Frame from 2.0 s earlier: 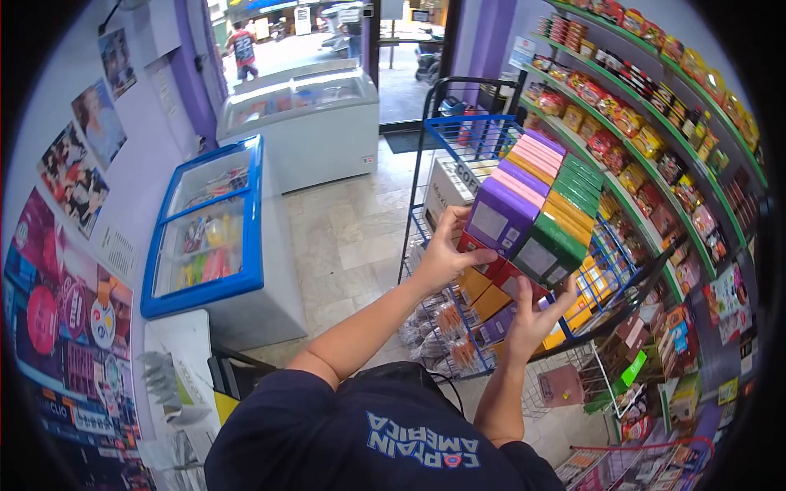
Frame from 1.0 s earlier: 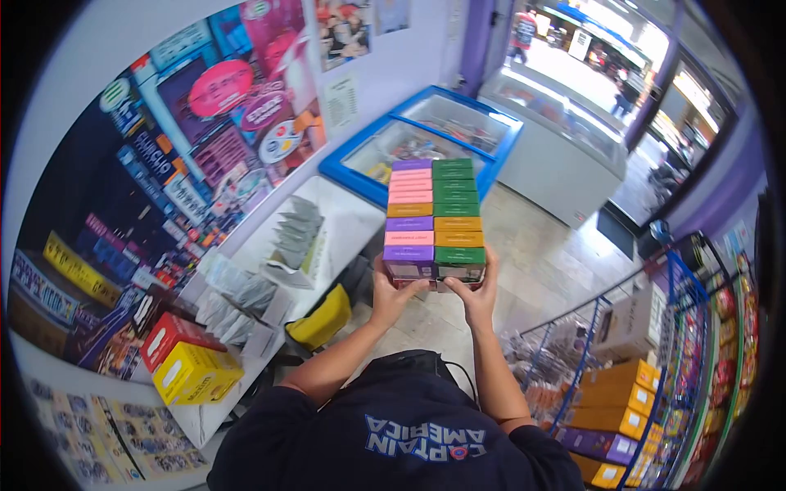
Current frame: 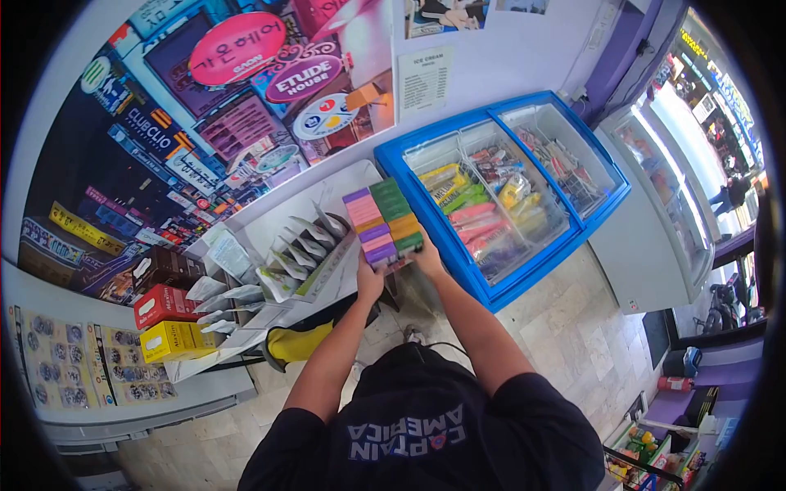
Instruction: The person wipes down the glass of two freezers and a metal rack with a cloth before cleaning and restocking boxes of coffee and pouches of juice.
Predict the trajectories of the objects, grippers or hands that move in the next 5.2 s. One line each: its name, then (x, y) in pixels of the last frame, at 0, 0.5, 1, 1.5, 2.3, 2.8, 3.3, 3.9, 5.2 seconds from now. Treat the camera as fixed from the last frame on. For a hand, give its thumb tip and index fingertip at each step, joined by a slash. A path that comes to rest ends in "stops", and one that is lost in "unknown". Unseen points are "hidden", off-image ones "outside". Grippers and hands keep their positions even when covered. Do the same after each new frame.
yellow and gray cleaning cloth: (298, 342) (298, 342) (294, 345) (407, 326) (492, 253) (469, 222) (501, 156) (474, 233) (513, 167)
left hand: (384, 266)/(364, 247) (337, 313)/(326, 299) (322, 337)/(319, 330) (404, 324)/(395, 281) (475, 249)/(465, 237) (478, 246)/(460, 234) (476, 244)/(459, 230) (463, 258)/(451, 242) (469, 248)/(456, 231)
right hand: (406, 256)/(418, 223) (404, 287)/(409, 282) (329, 317)/(340, 315) (404, 311)/(402, 303) (501, 249)/(510, 227) (489, 226)/(481, 206) (511, 155)/(506, 142) (487, 227)/(473, 215) (509, 172)/(509, 151)

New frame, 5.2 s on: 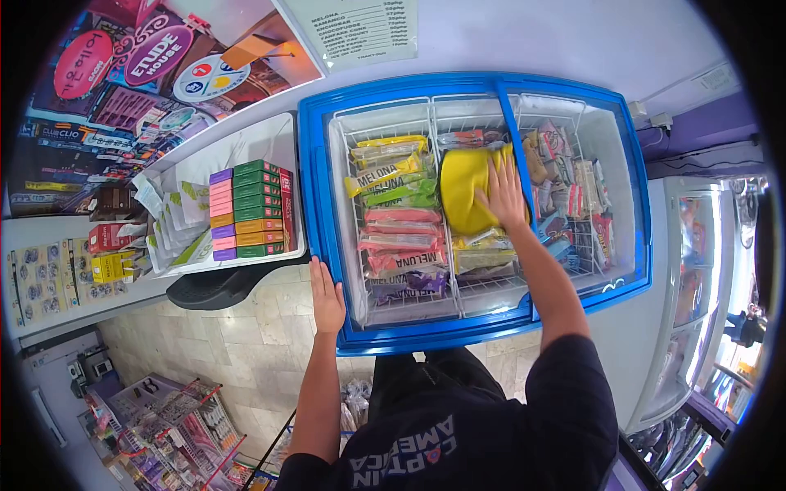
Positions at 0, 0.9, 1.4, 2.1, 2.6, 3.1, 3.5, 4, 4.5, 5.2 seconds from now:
yellow and gray cleaning cloth: (479, 189) (409, 267) (485, 316) (653, 415) (687, 335) (690, 212) (709, 301) (697, 223) (703, 318) (662, 393)
left hand: (338, 283)/(322, 261) (339, 286)/(324, 266) (362, 286)/(356, 266) (637, 375)/(651, 365) (668, 329)/(676, 318) (694, 235)/(695, 222) (694, 226)/(692, 210) (693, 224)/(690, 206) (690, 221)/(686, 205) (684, 298)/(678, 286)
right hand: (470, 191)/(487, 160) (409, 277)/(430, 249) (490, 331)/(497, 317) (644, 422)/(655, 415) (684, 336)/(691, 328) (688, 211)/(691, 203) (710, 290)/(714, 295) (693, 226)/(698, 215) (702, 315)/(708, 318) (658, 394)/(668, 395)

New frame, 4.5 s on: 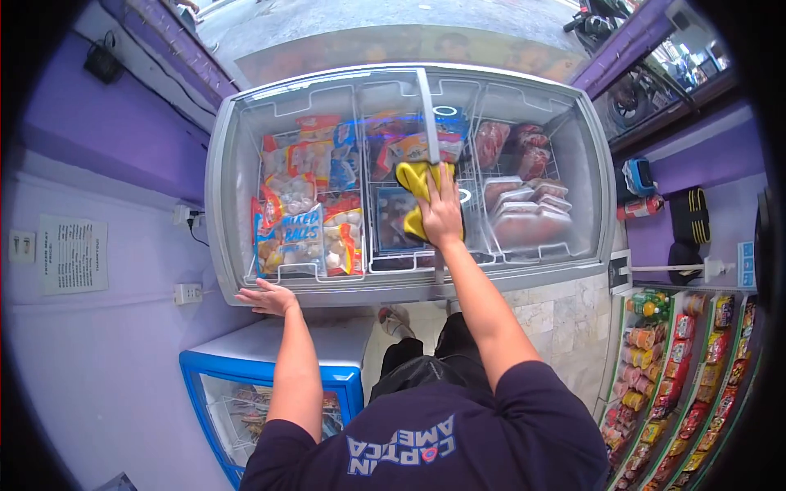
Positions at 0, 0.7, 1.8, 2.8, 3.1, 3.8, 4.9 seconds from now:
yellow and gray cleaning cloth: (425, 196) (559, 248) (587, 175) (593, 268) (561, 274) (439, 485) outside
left hand: (258, 279)/(241, 290) (378, 276)/(355, 296) (401, 275)/(379, 297) (422, 303)/(411, 297) (466, 377)/(458, 362) outside outside
right hand: (419, 200)/(430, 173) (556, 255)/(567, 231) (580, 179)/(593, 158) (595, 270)/(596, 265) (556, 273)/(557, 268) (436, 483)/(431, 483) outside

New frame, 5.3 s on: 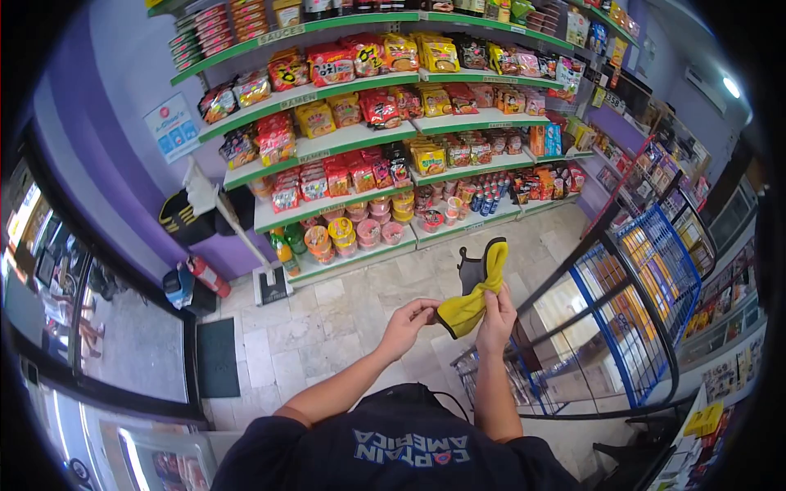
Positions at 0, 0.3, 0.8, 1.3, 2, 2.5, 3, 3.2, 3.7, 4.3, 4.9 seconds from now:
yellow and gray cleaning cloth: (474, 295) (489, 240) (536, 187) (612, 214) (633, 286) (610, 245) (617, 339) (610, 312) (623, 326) (643, 367) (610, 243)
left hand: (432, 311)/(441, 305) (456, 255)/(465, 251) (527, 186)/(533, 189) (594, 166)/(600, 169) (632, 239)/(645, 253) (629, 235)/(645, 254) (628, 237)/(644, 251) (629, 236)/(645, 251) (629, 235)/(646, 250) (630, 234)/(647, 251) (625, 225)/(638, 240)
right hand: (487, 294)/(483, 282) (499, 240)/(497, 230) (542, 189)/(545, 185) (610, 214)/(622, 215) (636, 281)/(641, 295) (608, 242)/(612, 247) (629, 341)/(622, 347) (617, 312)/(613, 320) (626, 325)/(624, 331) (645, 365)/(644, 375) (617, 244)/(619, 252)

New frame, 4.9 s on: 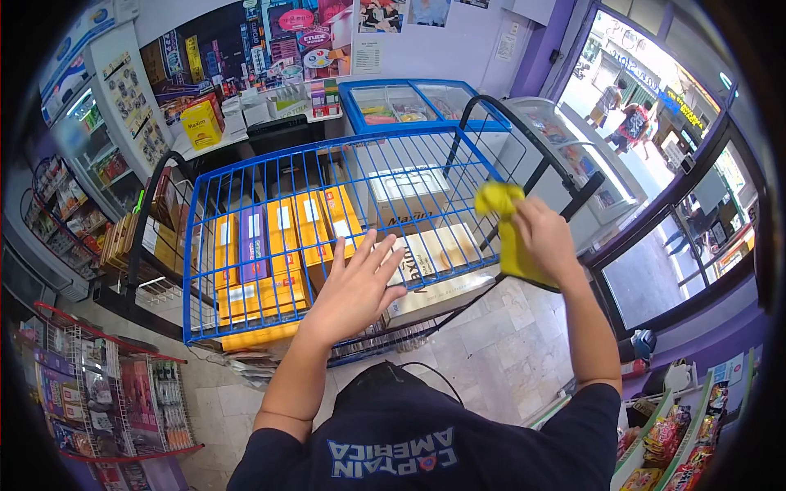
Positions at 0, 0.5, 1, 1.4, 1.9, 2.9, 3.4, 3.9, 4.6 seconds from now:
yellow and gray cleaning cloth: (513, 231) (418, 144) (451, 210) (421, 242) (377, 148) (332, 183) (342, 221) (285, 289) (275, 216)
left hand: (403, 288)/(398, 249) (404, 294)/(395, 245) (402, 295)/(389, 253) (332, 302)/(322, 261) (333, 301)/(320, 263) (268, 330)/(285, 310) (266, 337)/(276, 320) (246, 342)/(250, 331) (247, 341)/(249, 333)
right hand: (509, 221)/(509, 212) (412, 141)/(417, 134) (457, 217)/(457, 211) (425, 237)/(430, 229) (372, 144)/(375, 137) (325, 179)/(328, 171) (334, 226)/(339, 217) (291, 289)/(292, 279) (272, 222)/(274, 211)

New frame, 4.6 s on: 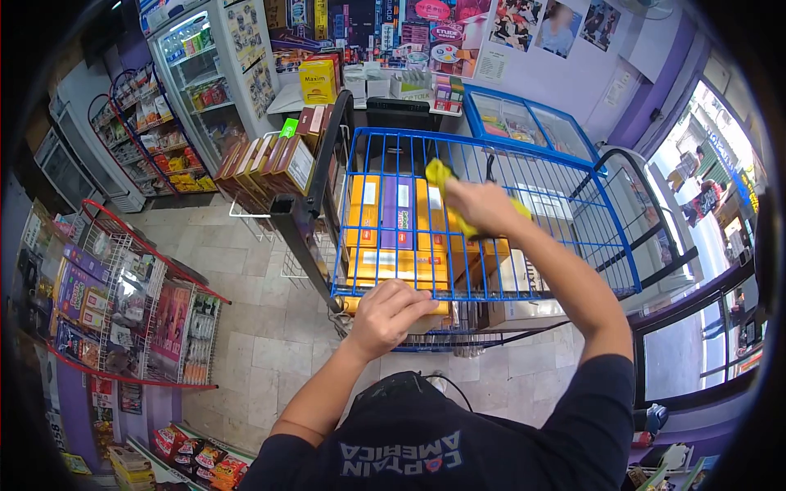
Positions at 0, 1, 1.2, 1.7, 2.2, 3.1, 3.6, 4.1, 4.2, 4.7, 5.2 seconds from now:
yellow and gray cleaning cloth: (454, 196) (405, 143) (405, 164) (412, 284) (381, 169) (450, 258) (447, 252) (613, 272) (618, 275) (413, 392) (158, 370)
left hand: (418, 310)/(432, 302) (385, 311)/(398, 299) (383, 310)/(396, 300) (383, 312)/(392, 307) (384, 310)/(398, 300) (383, 311)/(398, 305) (385, 310)/(399, 306) (392, 310)/(406, 307) (392, 310)/(406, 307) (378, 415)/(377, 397) (155, 373)/(146, 351)
right hand: (450, 201)/(453, 192) (400, 136)/(402, 131) (396, 162)/(399, 155) (389, 279)/(393, 269) (370, 156)/(367, 150) (437, 247)/(440, 237) (458, 254)/(450, 239) (618, 269)/(614, 260) (625, 270)/(623, 261) (428, 389)/(421, 370) (171, 373)/(160, 345)

